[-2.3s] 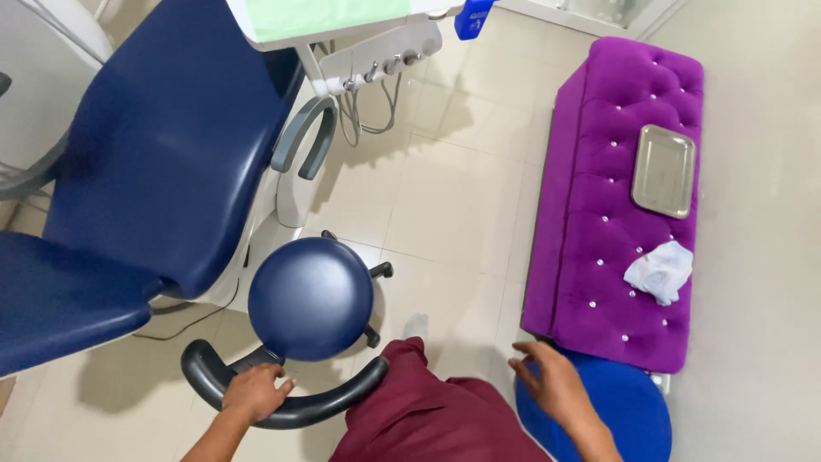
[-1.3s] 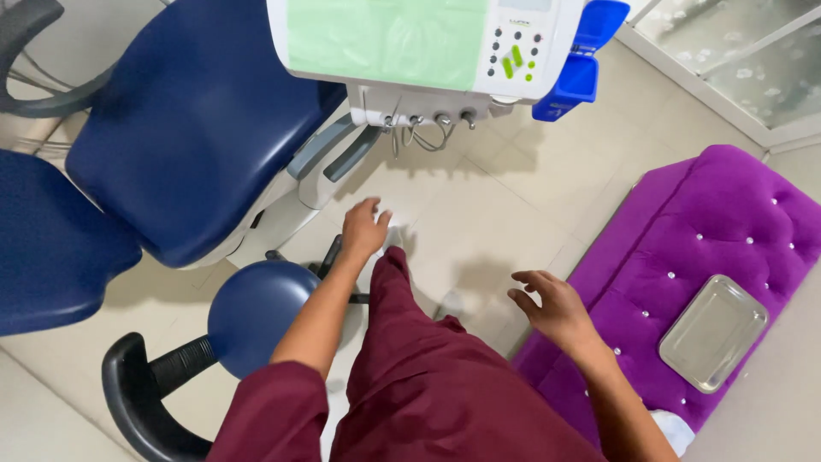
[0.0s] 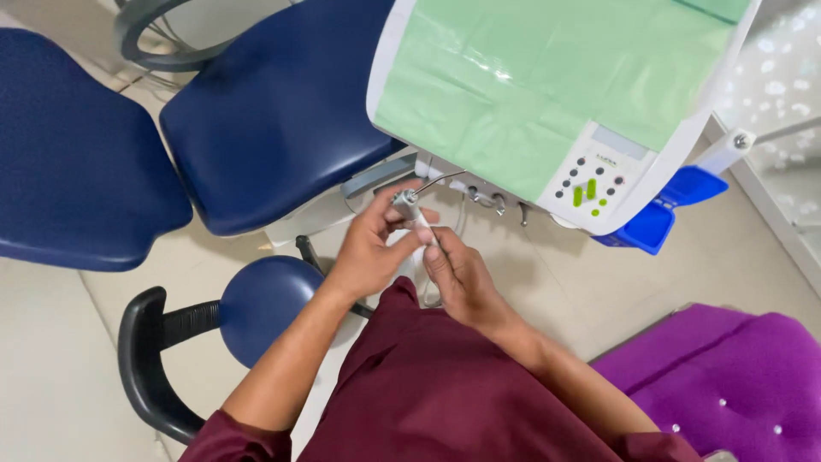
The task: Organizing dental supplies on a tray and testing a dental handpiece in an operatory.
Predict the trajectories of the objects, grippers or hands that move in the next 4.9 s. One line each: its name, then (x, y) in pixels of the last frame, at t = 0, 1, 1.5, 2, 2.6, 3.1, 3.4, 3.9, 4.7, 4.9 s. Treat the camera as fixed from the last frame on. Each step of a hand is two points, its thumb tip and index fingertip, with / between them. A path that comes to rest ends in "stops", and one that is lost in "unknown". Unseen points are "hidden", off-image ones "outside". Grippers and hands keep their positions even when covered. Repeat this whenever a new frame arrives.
dental air-water syringe with thin nozzle: (416, 217) (439, 208) (446, 207) (449, 201) (435, 211) (445, 222) (436, 218) (453, 218) (462, 262) (460, 260)
left hand: (425, 231)/(424, 197) (430, 217)/(448, 203) (442, 220)/(450, 207) (440, 226)/(454, 199) (423, 206)/(440, 191) (435, 222)/(452, 202) (423, 217)/(445, 198) (444, 224)/(463, 201) (351, 114)/(425, 122) (353, 113)/(423, 122)
right hand: (427, 249)/(415, 243) (459, 234)/(427, 250) (463, 227)/(437, 253) (471, 221)/(444, 253) (454, 237)/(420, 243) (455, 236)/(428, 254) (450, 252)/(421, 252) (468, 227)/(431, 224) (476, 264)/(446, 281) (473, 265)/(446, 281)

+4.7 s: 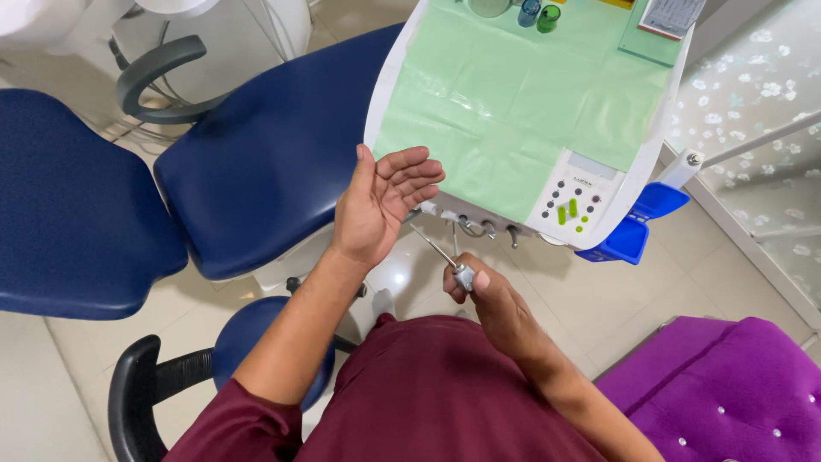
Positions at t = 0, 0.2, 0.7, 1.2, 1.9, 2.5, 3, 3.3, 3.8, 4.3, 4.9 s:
dental air-water syringe with thin nozzle: (464, 277) (463, 275) (470, 281) (504, 270) (508, 269) (492, 278) (497, 279) (496, 279) (497, 285) (492, 285) (499, 275)
left hand: (358, 149)/(423, 153) (360, 147)/(422, 153) (367, 152)/(427, 161) (366, 158)/(434, 152) (349, 152)/(405, 145) (353, 151)/(409, 138) (362, 154)/(411, 144) (367, 156)/(416, 147) (363, 168)/(383, 208) (364, 175)/(421, 170) (367, 175)/(418, 172)
right hand: (483, 272)/(453, 294) (480, 272)/(454, 293) (488, 276)/(464, 298) (526, 266)/(488, 283) (530, 266)/(493, 285) (500, 282)/(491, 302) (502, 280)/(496, 302) (502, 281)/(496, 305) (519, 287)/(489, 305) (514, 277)/(492, 303) (511, 270)/(504, 295)

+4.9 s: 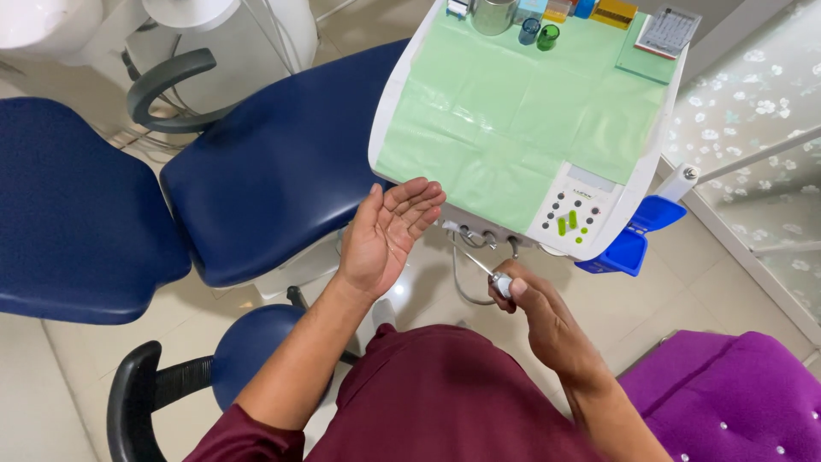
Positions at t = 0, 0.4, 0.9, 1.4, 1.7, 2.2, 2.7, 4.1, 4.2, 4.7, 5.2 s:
dental air-water syringe with thin nozzle: (503, 285) (499, 291) (497, 288) (507, 286) (507, 286) (503, 280) (511, 280) (468, 253) (460, 249) (443, 235) (440, 240)
left hand: (375, 185)/(424, 183) (378, 186)/(427, 184) (381, 187)/(428, 188) (379, 191)/(429, 190) (379, 193)/(427, 193) (391, 199)/(424, 199) (423, 230)/(418, 226) (350, 348)/(344, 361) (346, 347)/(345, 361) (315, 361)/(307, 361) (303, 351)/(298, 343)
right hand: (515, 279)/(508, 304) (509, 286)/(505, 308) (507, 284)/(503, 310) (526, 285)/(503, 304) (525, 282)/(500, 300) (528, 277)/(493, 296) (534, 270)/(501, 303) (462, 265)/(469, 251) (455, 258)/(464, 246) (452, 240)/(451, 239) (450, 242)/(448, 238)

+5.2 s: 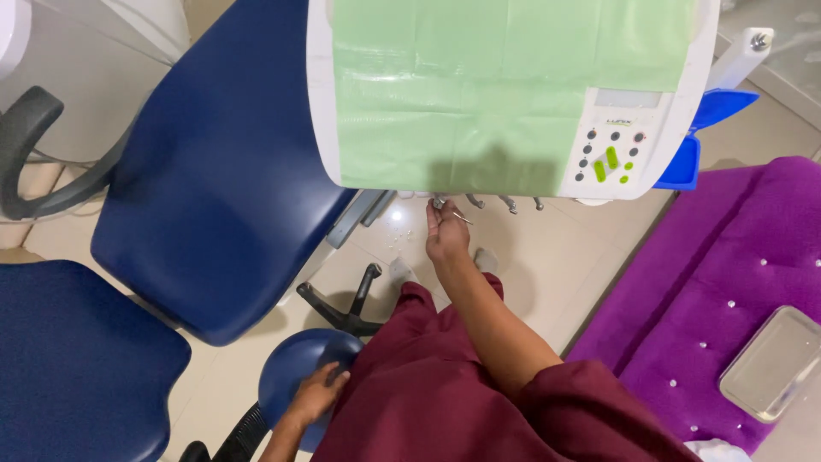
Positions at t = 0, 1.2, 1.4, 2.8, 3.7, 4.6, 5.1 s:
dental air-water syringe with thin nozzle: (439, 205) (456, 218) (456, 216) (441, 203) stops
silver dental handpiece: (475, 201) (481, 209) (487, 212) (510, 217) (529, 254) (529, 345) (521, 375)
left hand: (347, 374)/(336, 362) (458, 216)/(467, 202) (460, 218)/(464, 200) (508, 245)/(516, 218) (526, 279)/(530, 250) (517, 353)/(513, 327) (511, 371)/(506, 340)
right hand: (450, 202)/(446, 197) (473, 208)/(479, 198) (481, 213)/(480, 202) (516, 277)/(522, 260) (512, 280)/(514, 264) (503, 344)/(502, 327) (498, 367)/(494, 347)

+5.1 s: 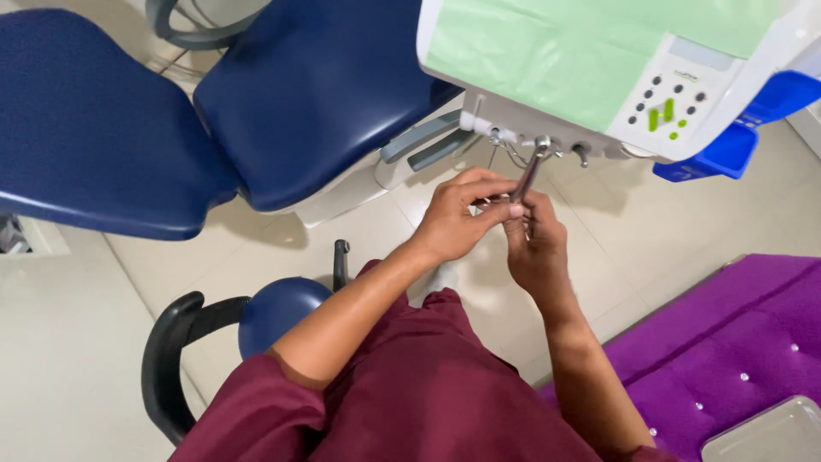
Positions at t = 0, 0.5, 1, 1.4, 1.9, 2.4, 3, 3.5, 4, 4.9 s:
silver dental handpiece: (529, 173) (504, 178) (484, 186) (468, 193) (479, 245) (550, 250) (603, 336) (639, 337) outside outside
left hand: (516, 210)/(520, 186) (494, 215)/(498, 189) (478, 219)/(479, 193) (455, 227)/(461, 205) (488, 277)/(494, 254) (540, 285)/(552, 260) (581, 347)/(602, 330) (636, 363)/(646, 348) outside/(708, 461) outside
right hand: (505, 209)/(507, 192) (482, 213)/(485, 195) (466, 216)/(469, 197) (450, 223)/(451, 208) (478, 276)/(484, 252) (530, 318)/(560, 280) (589, 384)/(621, 359) (696, 411)/(734, 393) outside outside

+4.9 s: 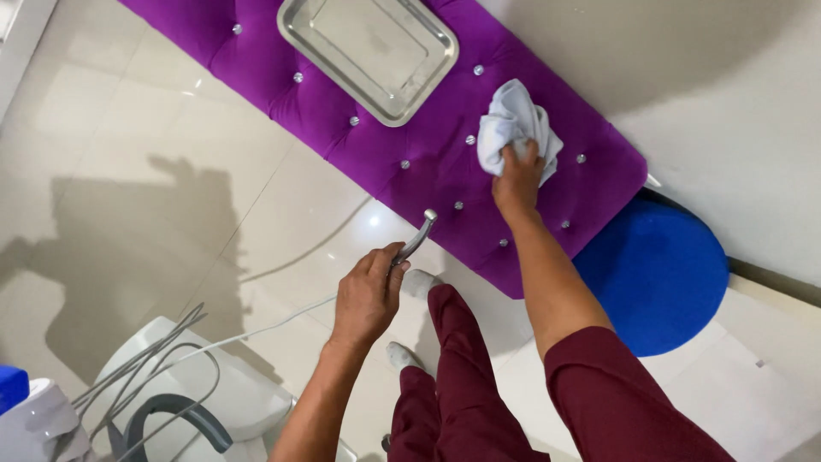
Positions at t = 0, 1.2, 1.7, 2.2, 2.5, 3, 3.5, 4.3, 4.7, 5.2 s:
silver dental handpiece: (414, 241) outside outside outside outside (256, 455) (251, 461) outside outside outside
pale blue cloth: (517, 131) outside (187, 401) (283, 338) (274, 340) (324, 386) (305, 346) (324, 362) (296, 364) (308, 376)
left hand: (404, 262)/(399, 245) outside unknown
right hand: (494, 176)/(506, 143) outside (208, 407)/(192, 405) (289, 352)/(272, 338) (279, 354)/(261, 350) (324, 396)/(315, 395) (318, 362)/(304, 358) (327, 383)/(314, 374) (301, 377)/(289, 379) (288, 376)/(283, 365)

